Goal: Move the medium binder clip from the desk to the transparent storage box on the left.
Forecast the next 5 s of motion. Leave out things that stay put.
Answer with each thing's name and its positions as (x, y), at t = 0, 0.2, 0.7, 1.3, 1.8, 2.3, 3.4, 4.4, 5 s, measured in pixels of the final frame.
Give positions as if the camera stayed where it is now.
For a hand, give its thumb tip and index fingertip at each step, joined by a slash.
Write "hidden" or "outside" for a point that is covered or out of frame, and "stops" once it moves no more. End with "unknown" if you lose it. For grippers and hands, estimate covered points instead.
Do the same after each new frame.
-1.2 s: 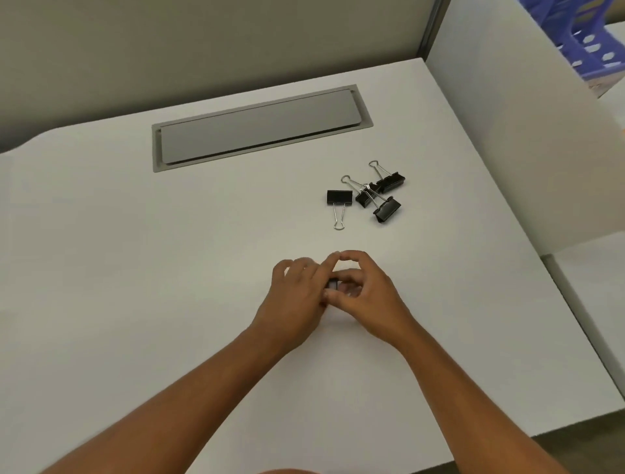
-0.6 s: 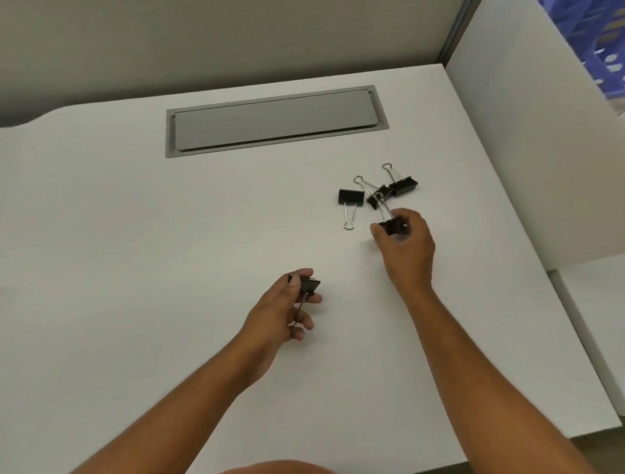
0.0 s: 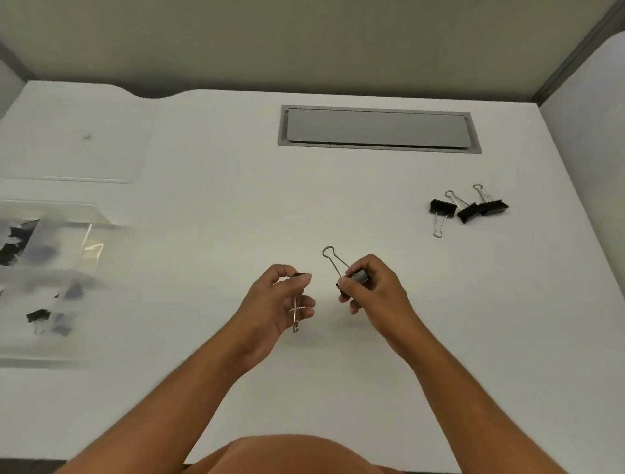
black binder clip: (298, 289) (194, 296) outside outside outside (19, 239) hidden hidden hidden
black binder clip: (355, 281) (278, 273) (60, 218) (94, 238) stops
black binder clip: (442, 209) (442, 209) (442, 209) (442, 209) (442, 209) (442, 209) (438, 211) (310, 278) (6, 231)
black binder clip: (469, 212) (469, 212) (469, 212) (469, 212) (469, 212) (469, 212) (464, 218) (365, 282) (132, 263)
left hand: (309, 278)/(301, 276) (209, 283)/(189, 288) outside outside (78, 240)/(90, 233) (178, 262)/(188, 242) (442, 222)/(441, 203) (317, 289)/(313, 273) (11, 235)/outside
right hand: (341, 280)/(348, 278) (258, 281)/(261, 277) (24, 230)/(27, 213) (68, 237)/(57, 228) (166, 298)/(152, 289) (202, 267)/(195, 250) (461, 221)/(469, 212) (353, 278)/(361, 271) (127, 265)/(129, 254)

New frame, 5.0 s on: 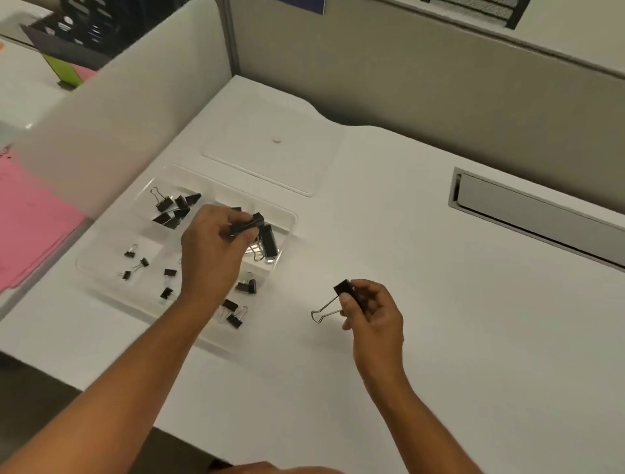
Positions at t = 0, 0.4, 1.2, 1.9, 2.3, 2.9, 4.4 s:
black binder clip: (248, 225) (250, 239) hidden hidden hidden hidden hidden
black binder clip: (350, 295) (330, 281) (273, 242) hidden hidden hidden hidden
black binder clip: outside outside outside outside outside outside (341, 280)
left hand: (256, 232)/(251, 219) (256, 246)/(248, 243) (228, 249)/(234, 233) (489, 330)/(483, 294) outside (605, 384)/(598, 352) (302, 314)/(299, 295)
right hand: (345, 295)/(350, 286) (324, 281)/(329, 270) (272, 246)/(275, 233) (488, 328)/(507, 301) outside outside (339, 277)/(340, 267)

